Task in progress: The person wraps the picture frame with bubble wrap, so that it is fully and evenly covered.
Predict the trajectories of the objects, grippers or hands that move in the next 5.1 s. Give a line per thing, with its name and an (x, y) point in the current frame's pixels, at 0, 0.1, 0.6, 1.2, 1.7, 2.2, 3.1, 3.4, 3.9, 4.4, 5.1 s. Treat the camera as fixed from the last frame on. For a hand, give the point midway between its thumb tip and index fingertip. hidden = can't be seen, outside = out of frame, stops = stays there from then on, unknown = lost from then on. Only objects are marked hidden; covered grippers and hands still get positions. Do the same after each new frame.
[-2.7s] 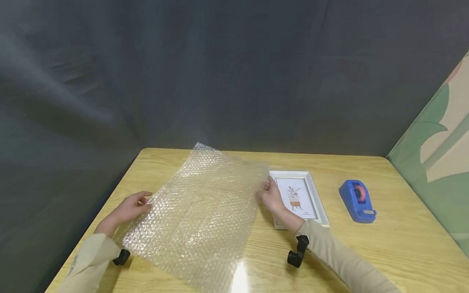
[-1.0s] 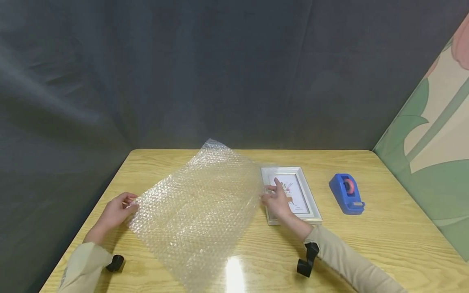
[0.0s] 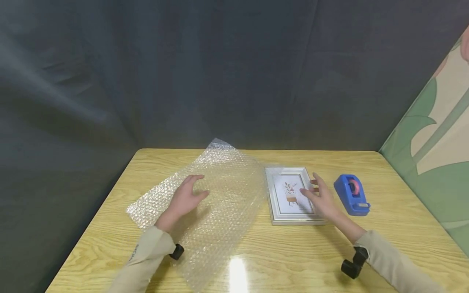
white picture frame: (292, 195) (292, 195) (292, 195) (294, 194) (297, 198) (303, 201) (307, 203) (309, 204) (311, 201) (300, 192) (274, 182)
left hand: (211, 183) (224, 185) (270, 195) (284, 208) (288, 213) (292, 207) (291, 208) (292, 208) (295, 204) (285, 196) (258, 190)
right hand: (314, 180) (318, 180) (324, 190) (320, 193) (325, 198) (333, 202) (336, 206) (339, 208) (341, 207) (331, 195) (303, 183)

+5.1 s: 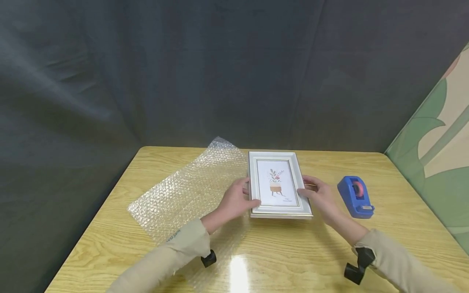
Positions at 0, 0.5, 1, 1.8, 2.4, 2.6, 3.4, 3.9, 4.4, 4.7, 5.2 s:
white picture frame: (277, 183) (254, 180) (232, 185) (217, 189) (216, 189) (216, 189) (214, 190) stops
left hand: (260, 189) (238, 188) (216, 193) (203, 197) (202, 195) (201, 194) (199, 196) (199, 202) stops
right hand: (305, 183) (285, 182) (262, 188) (246, 194) (244, 193) (243, 193) (240, 194) (244, 199) (240, 200) (241, 202) (237, 211)

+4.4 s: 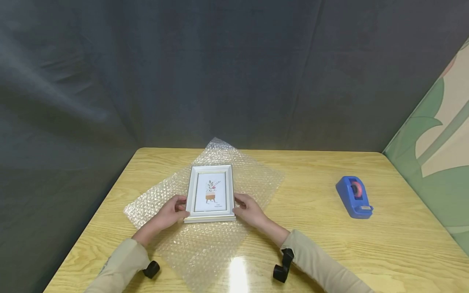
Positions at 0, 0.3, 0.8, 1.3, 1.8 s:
right hand: (238, 202) (239, 203) (234, 213) (221, 258) (216, 259)

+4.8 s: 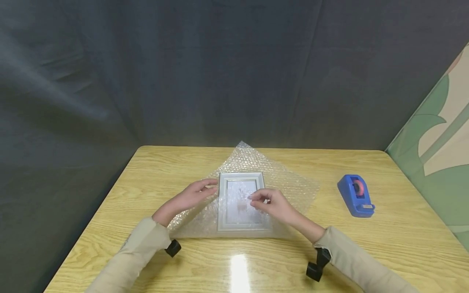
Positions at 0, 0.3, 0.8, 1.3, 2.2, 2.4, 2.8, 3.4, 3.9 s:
left hand: (223, 185) (226, 189) (230, 199) stops
right hand: (256, 203) (254, 198) (254, 199) (253, 199) (250, 210) (250, 210) (255, 185) (268, 160) (267, 157)

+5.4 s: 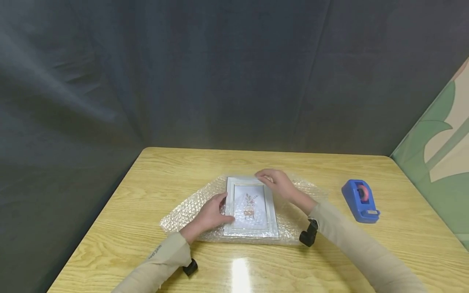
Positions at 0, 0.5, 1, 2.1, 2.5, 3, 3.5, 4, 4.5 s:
left hand: (236, 205) (236, 205) (236, 206) (243, 203) (249, 204) (251, 207) unknown
right hand: (262, 177) (262, 195) (261, 198) (259, 206) (260, 206) (261, 203) (294, 192) (328, 191) (330, 193)

